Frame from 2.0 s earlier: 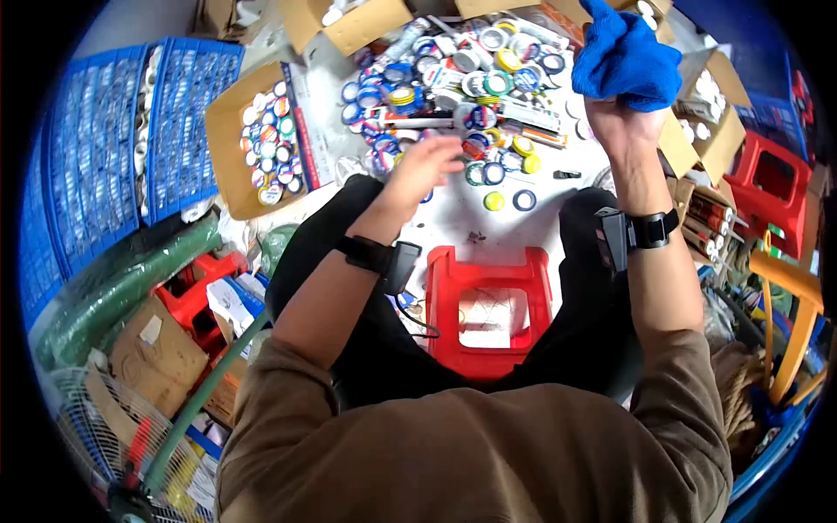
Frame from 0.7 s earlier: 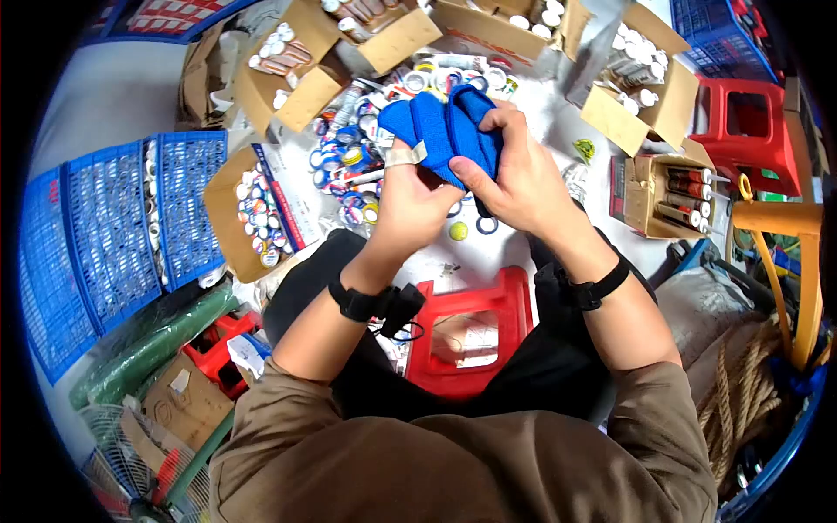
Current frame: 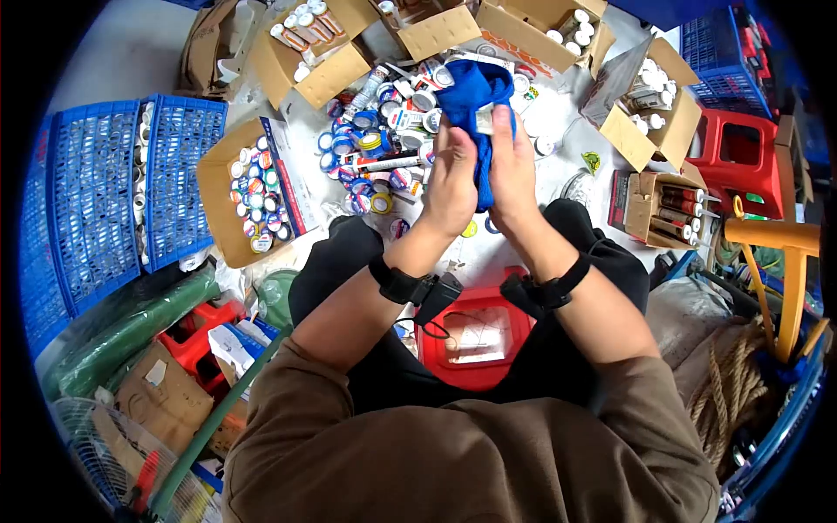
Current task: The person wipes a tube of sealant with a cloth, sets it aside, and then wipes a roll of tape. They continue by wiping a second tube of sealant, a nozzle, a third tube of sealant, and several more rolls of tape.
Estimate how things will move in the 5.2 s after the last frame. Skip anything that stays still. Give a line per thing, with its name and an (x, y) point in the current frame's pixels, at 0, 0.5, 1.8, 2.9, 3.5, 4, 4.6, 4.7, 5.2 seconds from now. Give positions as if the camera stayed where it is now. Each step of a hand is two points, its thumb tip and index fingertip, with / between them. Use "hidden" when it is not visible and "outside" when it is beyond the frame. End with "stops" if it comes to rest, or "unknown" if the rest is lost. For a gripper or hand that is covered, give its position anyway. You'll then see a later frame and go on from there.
blue cloth: (476, 111) (450, 144) (556, 91) (627, 127) (494, 164) (472, 136) (457, 108) (460, 112) (435, 123)
blue tape roll with label: (493, 224) (493, 224) (493, 224) (541, 141) hidden hidden (437, 116) (440, 120) (414, 128)
left hand: (455, 124)/(476, 101) (363, 108)/(404, 116) (449, 213)/(446, 208) (539, 154)/(526, 124) (484, 190)/(491, 188) (457, 115)/(453, 119) (441, 119)/(426, 96) (445, 134)/(435, 107) (408, 114)/(404, 123)
right hand: (500, 104)/(476, 104) (454, 135)/(440, 121) (599, 76)/(551, 33) (658, 139)/(638, 114) (507, 130)/(494, 139) (458, 124)/(474, 100) (464, 88)/(456, 104) (479, 75)/(457, 106) (449, 90)/(441, 134)

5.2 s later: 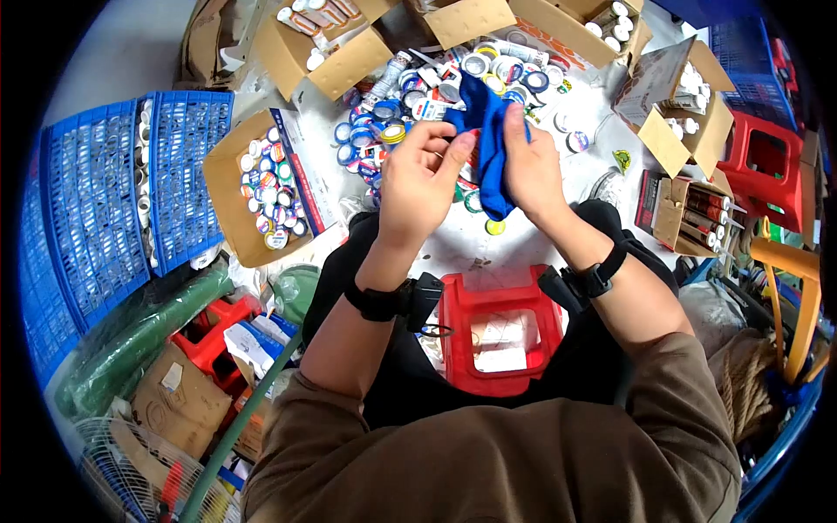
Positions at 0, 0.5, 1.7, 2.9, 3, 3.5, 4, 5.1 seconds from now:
blue cloth: (488, 137) (480, 118) (736, 165) (524, 107) (498, 127) (506, 118) (508, 124) (388, 169)
blue tape roll with label: (466, 144) (271, 181) hidden hidden hidden hidden hidden hidden
dark tape roll with label: hidden hidden hidden hidden hidden hidden (490, 150) (367, 186)
left hand: (459, 127)/(451, 134) (272, 194)/(283, 186) (510, 147)/(509, 141) (512, 149)/(505, 140) (495, 142)/(495, 133) (469, 108)/(480, 110) (493, 118)/(483, 133) (339, 168)/(361, 167)
right hand: (509, 101)/(492, 147) (512, 97)/(470, 90) (763, 181)/(751, 131) (553, 140)/(539, 110) (532, 152)/(517, 117) (539, 93)/(500, 88) (531, 80)/(511, 124) (383, 167)/(390, 173)

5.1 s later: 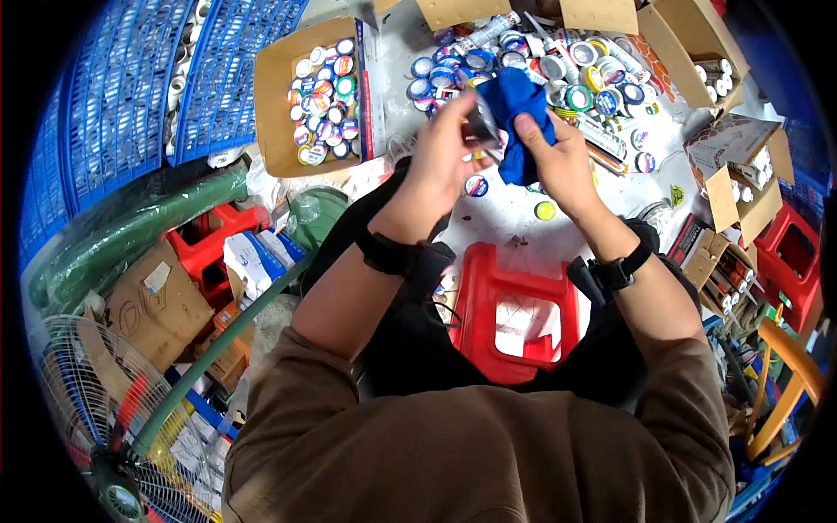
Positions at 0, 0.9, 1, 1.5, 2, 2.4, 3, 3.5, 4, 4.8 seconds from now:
blue cloth: (519, 118) (708, 127) (716, 135) (716, 153) (712, 162) (617, 133) (644, 138) (642, 129) (626, 125) (576, 127)
yellow tape roll with blue label: (469, 152) (469, 152) (469, 152) (471, 147) (474, 141) (507, 139) (631, 144) (629, 116) (610, 105) (532, 83)
left hand: (462, 94)/(480, 104) (485, 150)/(478, 157) (481, 158)/(472, 163) (483, 156)/(470, 147) (474, 137)/(468, 142) (604, 156)/(607, 138) (633, 125)/(629, 105) (632, 117)/(629, 102) (600, 118)/(606, 87) (523, 86)/(512, 88)
right hand: (521, 114)/(515, 122) (727, 127)/(714, 97) (736, 138)/(725, 105) (730, 167)/(716, 137) (735, 174)/(717, 141) (645, 165)/(637, 134) (680, 123)/(643, 116) (671, 110)/(640, 111) (648, 103)/(637, 105) (608, 88)/(566, 93)

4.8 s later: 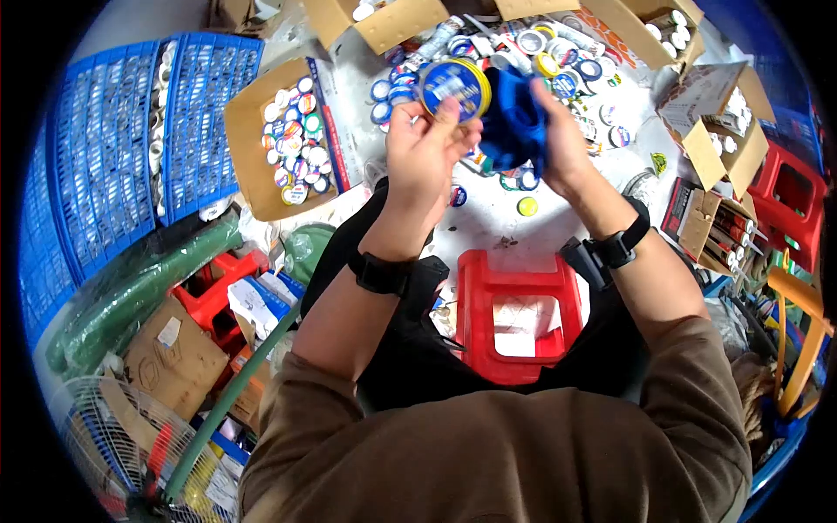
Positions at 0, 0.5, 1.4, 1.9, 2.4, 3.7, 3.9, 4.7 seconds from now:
blue cloth: (514, 120) (529, 88) (748, 160) (774, 207) (767, 197) (783, 260) (789, 252) (817, 340)
yellow tape roll with blue label: (454, 90) (279, 148) hidden hidden hidden hidden hidden hidden
white plastic nozzle: hidden hidden hidden hidden (631, 154) hidden hidden (810, 357)
left hand: (445, 96)/(439, 99) (283, 137)/(304, 134) (542, 188)/(539, 177) (560, 196)/(558, 192) (630, 173)/(630, 165) (792, 282)/(783, 214) (790, 256)/(776, 216) unknown
right hand: (536, 72)/(498, 89) (567, 67)/(514, 51) (778, 162)/(771, 121) (794, 222)/(789, 180) (793, 219)/(787, 180) (805, 271)/(791, 234) (796, 285)/(795, 253) (797, 361)/(808, 347)

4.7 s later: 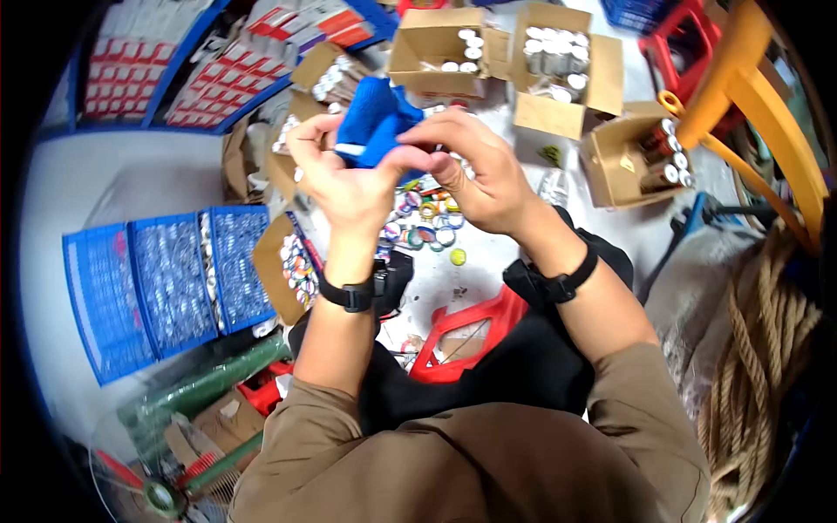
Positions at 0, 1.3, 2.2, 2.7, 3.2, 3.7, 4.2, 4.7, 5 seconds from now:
blue cloth: (377, 124) (425, 149) (412, 188) (423, 193) (429, 195) (426, 197) (434, 200) (442, 200) (444, 204)
white plastic nozzle: (351, 149) (440, 132) (688, 176) (685, 175) (684, 173) (682, 170) (680, 173) (669, 161) (666, 171)
left hand: (430, 149)/(335, 117) (414, 141)/(404, 131) (386, 184)/(381, 179) (401, 188)/(394, 181) (407, 191)/(401, 184) (404, 193)/(397, 186) (413, 194)/(404, 188) (422, 195)/(415, 189) (422, 198)/(415, 194)
right hand: (428, 155)/(420, 130) (449, 114)/(459, 109) (691, 165)/(691, 162) (688, 167)/(687, 164) (686, 165)/(687, 165) (682, 157)/(688, 171) (678, 170)/(685, 169) (670, 168)/(676, 165) (668, 167)/(669, 166)

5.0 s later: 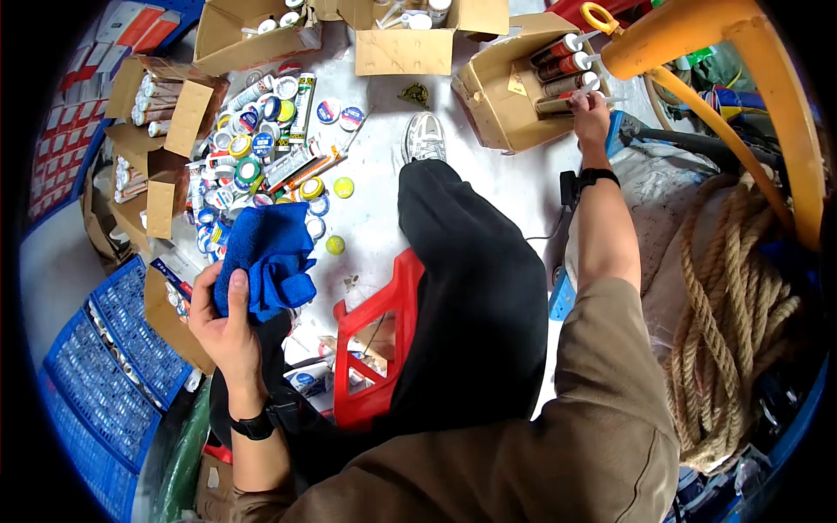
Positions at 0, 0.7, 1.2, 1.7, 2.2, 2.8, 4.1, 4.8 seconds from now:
blue cloth: (268, 259) (262, 271) (220, 354) (124, 358) (128, 254) (170, 225) (110, 290) (122, 267)
white sealant tube: (289, 165) (289, 165) (289, 165) (289, 165) (289, 165) (296, 156) (179, 301) (177, 290)
left hand: (234, 270)/(227, 261) (228, 283)/(224, 274) (202, 391)/(182, 337) (114, 367)/(104, 339) (237, 202)/(243, 196) (288, 172)/(288, 162) (169, 303)/(156, 277) (154, 280)/(146, 270)
right hand: (578, 91)/(578, 88) (563, 93)/(572, 93) (475, 215)/(471, 181) (146, 382)/(132, 320) (143, 292)/(143, 269) (169, 258)/(183, 221) (123, 319)/(120, 297) (115, 280)/(124, 245)

